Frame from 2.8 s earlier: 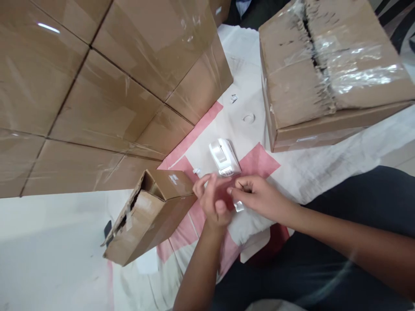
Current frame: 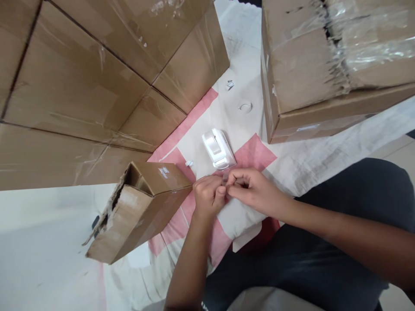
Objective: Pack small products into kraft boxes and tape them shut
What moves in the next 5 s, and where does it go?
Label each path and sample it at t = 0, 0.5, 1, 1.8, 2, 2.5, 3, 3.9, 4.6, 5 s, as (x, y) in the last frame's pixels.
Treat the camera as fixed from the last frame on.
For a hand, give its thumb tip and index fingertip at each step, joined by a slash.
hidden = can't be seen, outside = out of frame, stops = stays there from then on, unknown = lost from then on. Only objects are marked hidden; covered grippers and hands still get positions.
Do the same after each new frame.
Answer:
narrow kraft box: (136, 211) (136, 211) (136, 211) (136, 211) (136, 211) (156, 218) (169, 222) (169, 220) (174, 212) (180, 211)
strip of clear tape: (225, 181) (215, 189) (203, 198) (77, 262) (83, 285) (123, 236) (152, 198) (177, 181) (206, 166) (194, 185)
left hand: (223, 187)/(221, 196) (213, 182)/(219, 177) (189, 177)/(209, 178) (98, 233)/(116, 219) (61, 251)/(67, 237) (113, 243)/(129, 218) (128, 219)/(154, 195) (128, 213)/(152, 205) (132, 205)/(155, 190) (148, 209)/(163, 192)
right hand: (225, 191)/(235, 195) (220, 200)/(227, 206) (208, 222)/(214, 228) outside (15, 279)/(107, 266) (100, 234)/(148, 245) (147, 205)/(176, 225) (167, 175)/(199, 191) (206, 164)/(224, 176) (187, 181)/(208, 192)

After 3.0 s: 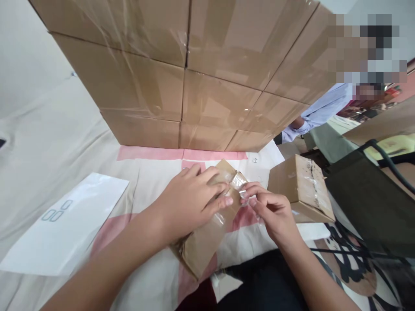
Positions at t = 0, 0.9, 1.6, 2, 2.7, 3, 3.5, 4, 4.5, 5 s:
narrow kraft box: (207, 220) (210, 218) (211, 213) (214, 216) (221, 223) (223, 224) (220, 223) (216, 222) (213, 230) (214, 229)
strip of clear tape: (247, 197) (255, 197) (269, 200) (267, 206) (260, 184) (241, 183) (234, 184) (231, 191) (229, 188) (228, 188)
left hand: (231, 199)/(228, 193) (226, 195)/(227, 199) (224, 191)/(225, 190) (230, 201)/(226, 194) (241, 221)/(243, 200) (242, 223)/(246, 199) (239, 222)/(245, 211) (248, 238)/(244, 246) (219, 188)/(215, 191) (222, 190)/(216, 194)
right hand: (249, 199)/(261, 223) (263, 191)/(280, 211) (270, 199)/(284, 212) (267, 202)/(276, 214) (261, 189)/(270, 206) (245, 186)/(255, 199) (238, 186)/(250, 200) (228, 200)/(240, 214) (226, 196)/(241, 210) (229, 193)/(242, 208)

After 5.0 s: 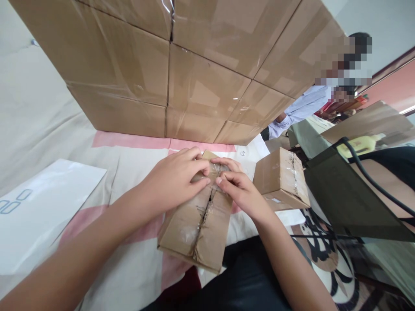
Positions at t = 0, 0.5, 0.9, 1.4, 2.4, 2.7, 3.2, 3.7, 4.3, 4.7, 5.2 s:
narrow kraft box: (198, 216) (199, 213) (199, 215) (197, 210) (170, 211) (163, 212) (183, 231) (195, 222) outside stops
strip of clear tape: (214, 175) (215, 175) (217, 175) (218, 177) (205, 176) (201, 180) (213, 194) (214, 182) hidden hidden hidden
white label sheet: (40, 214) (40, 214) (40, 214) (40, 214) (40, 214) (40, 214) (40, 214) (33, 215) outside outside outside
small blue-bordered sticker: outside outside outside outside outside outside outside (28, 249) outside outside outside
left hand: (207, 176)/(202, 181) (206, 171)/(206, 162) (210, 168)/(208, 160) (207, 169)/(204, 153) (194, 186)/(195, 150) (180, 188)/(188, 152) (199, 184)/(206, 158) (14, 231)/outside unknown
right hand: (214, 178)/(227, 194) (217, 178)/(228, 191) (220, 179)/(233, 194) (227, 184)/(245, 198) unknown

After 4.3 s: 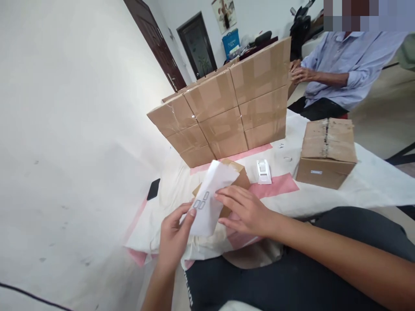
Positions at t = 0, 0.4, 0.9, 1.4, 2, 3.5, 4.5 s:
narrow kraft box: (227, 181) (227, 181) (227, 181) (227, 181) (227, 181) (230, 189) (210, 201)
white label sheet: (211, 197) (222, 188) (238, 204) (240, 208) (179, 186) (188, 195) (188, 195)
small blue-bordered sticker: (197, 204) (230, 199) (230, 199) (232, 198) (257, 159) (243, 194) hidden
left hand: (194, 209)/(197, 207) (225, 206)/(230, 203) (226, 205)/(229, 203) (228, 205)/(230, 202) (173, 190)/(174, 192) (215, 200)/(213, 184) (190, 208)/(188, 199)
right hand: (221, 220)/(215, 199) (231, 205)/(229, 199) (231, 206)/(231, 199) (237, 199)/(234, 199) (256, 160)/(254, 163) (244, 196)/(241, 197) (239, 242)/(240, 192)

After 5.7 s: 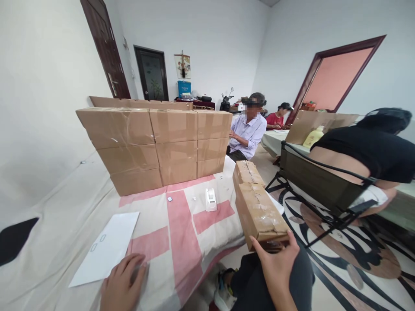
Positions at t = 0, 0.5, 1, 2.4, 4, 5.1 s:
narrow kraft box: (261, 215) (264, 214) (259, 198) (244, 169) hidden hidden
kraft box with notched flaps: hidden hidden hidden hidden (121, 156) (30, 171)
pink and white wipes pack: hidden hidden hidden hidden (116, 174) (40, 208)
left hand: (141, 265)/(143, 259) (142, 265)/(144, 259) (142, 265)/(144, 259) (119, 241)/(124, 243) (95, 196)/(101, 198) outside
right hand: (255, 237)/(289, 228) (257, 233)/(293, 228) (255, 215)/(284, 208) (222, 169)/(235, 164) (106, 170)/(114, 155) outside

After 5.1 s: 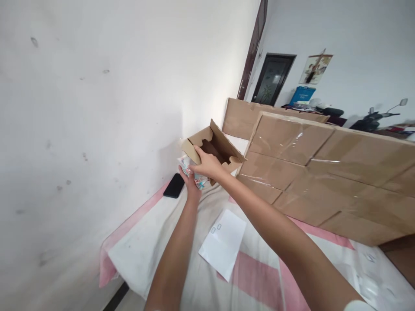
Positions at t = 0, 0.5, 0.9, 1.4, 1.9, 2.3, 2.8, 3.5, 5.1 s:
kraft box with notched flaps: (215, 154) (300, 277) outside outside outside outside outside outside outside
pink and white wipes pack: (192, 172) (202, 261) (200, 292) (277, 283) (276, 284) (272, 289) (281, 278) (283, 280) (296, 277)
left hand: (190, 171)/(179, 168) (196, 275)/(200, 253) outside/(224, 267) outside/(341, 293) outside/(348, 304) outside outside/(352, 299) outside outside
right hand: (190, 168)/(194, 146) outside/(273, 294) outside outside outside outside outside outside outside

